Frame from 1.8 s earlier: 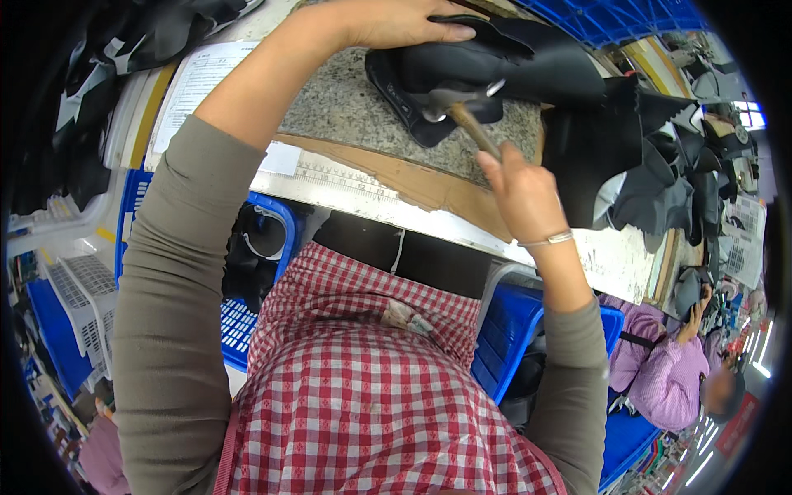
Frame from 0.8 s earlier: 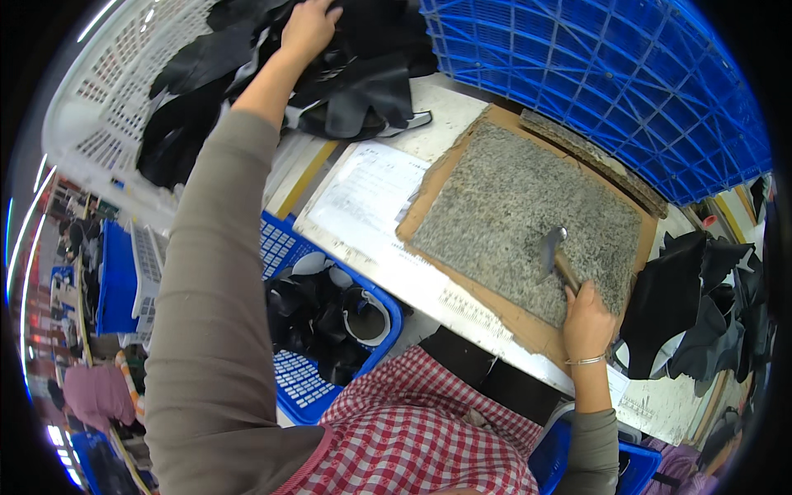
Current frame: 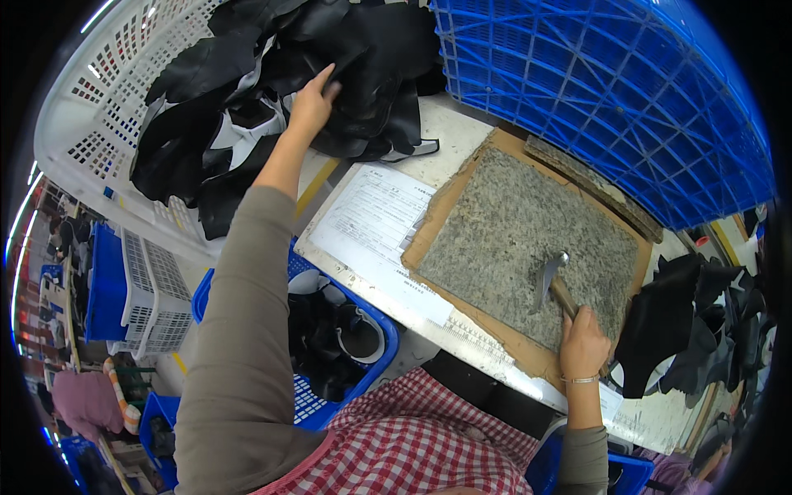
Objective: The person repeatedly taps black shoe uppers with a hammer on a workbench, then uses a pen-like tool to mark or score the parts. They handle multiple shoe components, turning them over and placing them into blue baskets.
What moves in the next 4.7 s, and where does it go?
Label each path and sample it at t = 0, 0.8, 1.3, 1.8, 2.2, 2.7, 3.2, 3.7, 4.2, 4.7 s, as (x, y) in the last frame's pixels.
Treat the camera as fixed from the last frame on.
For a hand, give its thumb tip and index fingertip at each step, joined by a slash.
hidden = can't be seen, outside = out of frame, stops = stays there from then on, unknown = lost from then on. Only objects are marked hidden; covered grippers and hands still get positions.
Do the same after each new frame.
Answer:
wooden-handled hammer: (561, 293) (565, 347) (550, 313) (543, 284) (557, 278) (534, 295) (560, 319) (583, 341) stops
black stitched shoe upper: (365, 74) (533, 269) (529, 263) (535, 250) (526, 257) (533, 250) (494, 319) (474, 456) (459, 422) (453, 412)
left hand: (338, 83)/(324, 62) (501, 264)/(541, 255) (542, 241)/(542, 210) (538, 220)/(532, 200) (533, 223)/(529, 201) (515, 213)/(518, 191) (420, 260)/(421, 234) (459, 442)/(478, 418) (456, 402)/(454, 391) (430, 380)/(427, 376)
right hand: (567, 319)/(582, 311) (564, 369)/(567, 373) (556, 346)/(567, 349) (546, 311)/(564, 308) (538, 313)/(557, 315) (543, 321)/(562, 325) (524, 412)/(539, 393) (480, 452)/(488, 439) (460, 413)/(477, 406) (473, 393)/(490, 404)

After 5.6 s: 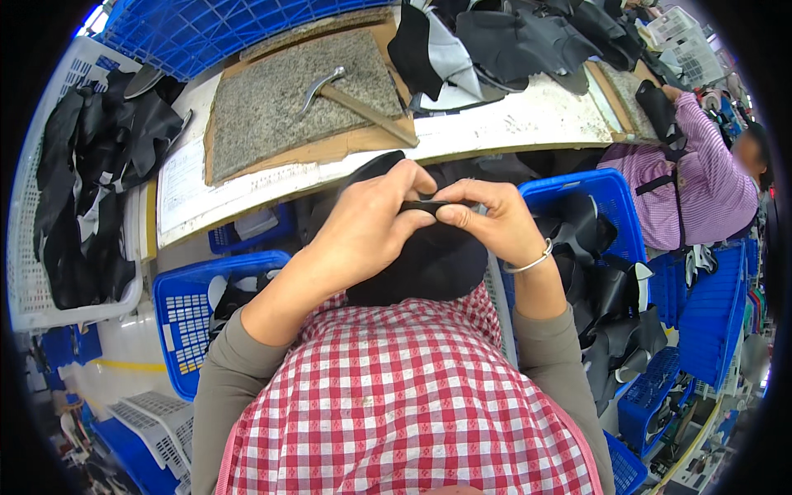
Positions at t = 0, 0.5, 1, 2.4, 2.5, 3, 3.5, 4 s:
black stitched shoe upper: (421, 241) (422, 242) (416, 233) (392, 236) (395, 237) (560, 159) (567, 143) (737, 203)
left hand: (426, 214)/(419, 193) (425, 233)/(413, 217) (418, 226)/(414, 207) (371, 208)/(358, 208) (371, 205)/(364, 201) (559, 138)/(553, 127) (578, 103)/(569, 89) (728, 195)/(732, 176)
right hand: (439, 215)/(437, 200) (444, 215)/(438, 219) (432, 212)/(440, 217) (409, 236)/(412, 225) (406, 227)/(410, 218) (571, 158)/(581, 147) (591, 124)/(593, 118) (716, 226)/(733, 245)

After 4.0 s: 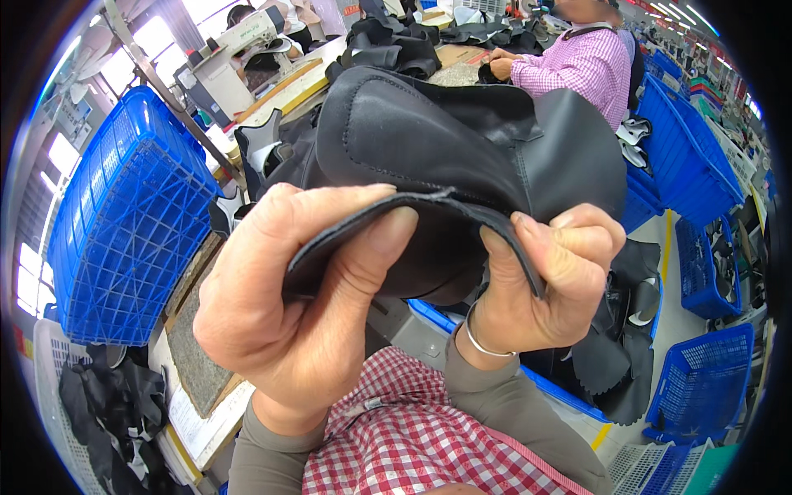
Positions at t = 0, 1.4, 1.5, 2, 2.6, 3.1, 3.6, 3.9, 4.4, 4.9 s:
black stitched shoe upper: (452, 179) (286, 364) (289, 366) (309, 386) (251, 444) (290, 413) (314, 392) (316, 390) (297, 399) (326, 393)
left hand: (392, 225)/(366, 203) (252, 348)/(246, 348) (273, 354)/(267, 353) (259, 364)/(263, 368) (231, 368)/(241, 365) (277, 416)/(273, 390) (300, 383)/(300, 382) (295, 384)/(290, 388) (293, 404)/(280, 390) (325, 388)/(320, 379)
right hand: (476, 225)/(508, 225) (336, 335)/(331, 322) (320, 355)/(308, 329) (319, 370)/(325, 360) (262, 403)/(240, 376) (295, 385)/(302, 373) (309, 360)/(315, 344) (311, 349)/(321, 337) (336, 385)/(326, 365) (339, 384)/(338, 371)

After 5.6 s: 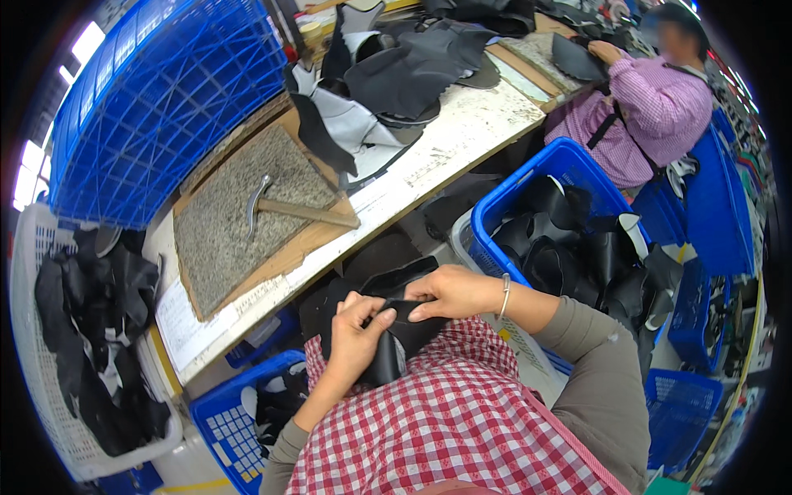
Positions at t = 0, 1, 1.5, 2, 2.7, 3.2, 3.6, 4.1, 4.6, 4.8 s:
wooden-handled hammer: (291, 209) (291, 209) (282, 193) (249, 209) (257, 245) (225, 178) (299, 219) (284, 205) (269, 196) (284, 208)
black stitched shoe upper: (384, 324) (210, 232) (217, 222) (237, 214) (219, 213) (190, 239) (243, 241) (247, 242) (252, 251) (251, 243)
left hand: (392, 314)/(386, 308) (228, 279)/(203, 245) (191, 242)/(179, 221) (199, 236)/(200, 215) (208, 252)/(189, 244) (132, 160)/(126, 159) (235, 242)/(214, 196) (225, 230)/(206, 201) (234, 237)/(208, 209) (238, 232)/(212, 206)
right hand: (410, 317)/(417, 306) (282, 234)/(264, 215) (315, 201)/(309, 189) (266, 218)/(277, 205) (279, 250)/(286, 236) (256, 215)/(272, 199) (324, 236)/(329, 218) (302, 221)/(317, 209) (287, 222)/(298, 205) (307, 223)/(313, 206)

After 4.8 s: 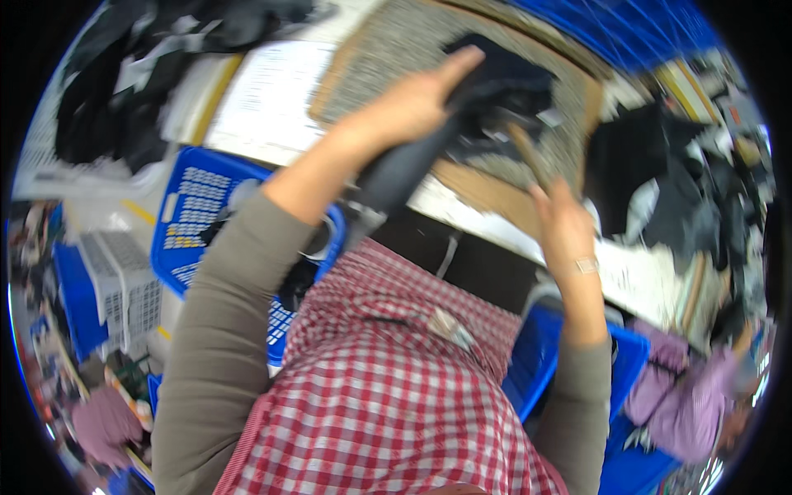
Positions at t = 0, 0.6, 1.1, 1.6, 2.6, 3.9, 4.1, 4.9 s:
wooden-handled hammer: (526, 148) (532, 153) (496, 96) (509, 123) stops
black stitched shoe upper: (452, 118) (237, 235) (247, 232) stops
black shoe upper with white lining: (625, 173) (625, 173) (625, 173) (625, 173) (446, 178) (653, 216) stops
black shoe upper with white lining: (270, 9) (270, 9) (270, 9) (270, 9) (270, 9) (263, 4) outside (449, 18)
silver marking pen: hidden (577, 172) (577, 172) (577, 172) (577, 172) (577, 172) (578, 183) (588, 191)
left hand: (470, 104)/(481, 52) (208, 260)/(194, 222) (274, 103)/(272, 80) (351, 99)/(356, 73) (406, 161)/(381, 125) (262, 41)/(262, 33) (222, 18)/(219, 15) (430, 78)/(457, 52)
right hand: (527, 190)/(544, 183) (537, 188)/(553, 189) (507, 140)/(512, 113) (636, 203)/(646, 212) (443, 279)/(443, 279) (560, 173)/(574, 160) (586, 173)/(585, 163) (560, 188)/(555, 199)

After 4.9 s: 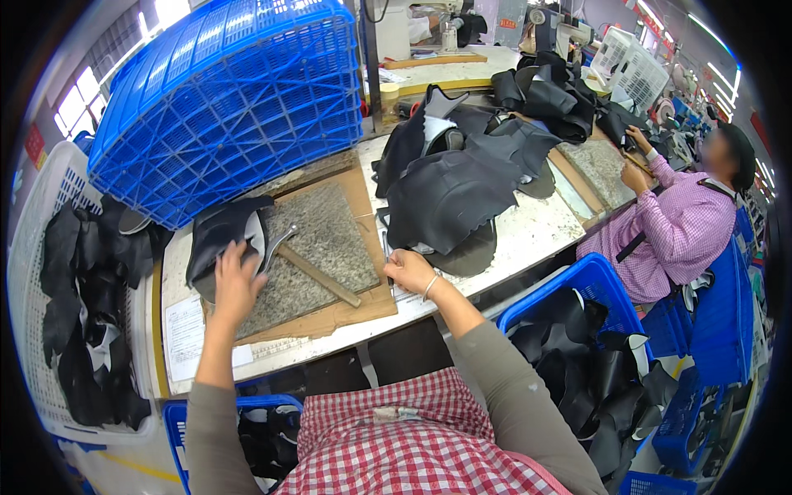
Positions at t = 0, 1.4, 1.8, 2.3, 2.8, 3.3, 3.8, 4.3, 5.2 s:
black shoe upper with white lining: (225, 245) (248, 259) (262, 262) (257, 261) (259, 263) (264, 260) (271, 258) (272, 260) (330, 207)
silver marking pen: (386, 254) hidden (389, 302) (394, 290) (374, 288) (355, 271) (327, 259) (326, 262) (348, 275)
left hand: (256, 278)/(255, 251) (280, 290)/(275, 285) (292, 307)/(285, 284) (291, 306)/(282, 285) (304, 308)/(284, 285) (294, 284)/(281, 260) (299, 269)/(290, 251) (298, 273)/(292, 253) (145, 244)/(140, 235)
right hand: (382, 267)/(392, 274) (380, 254)/(377, 249) (394, 273)/(365, 290) (369, 282)/(365, 267) (333, 263)/(334, 248) (325, 266)/(333, 260) (314, 263)/(330, 267) (314, 270)/(329, 272) (354, 261)/(353, 268)

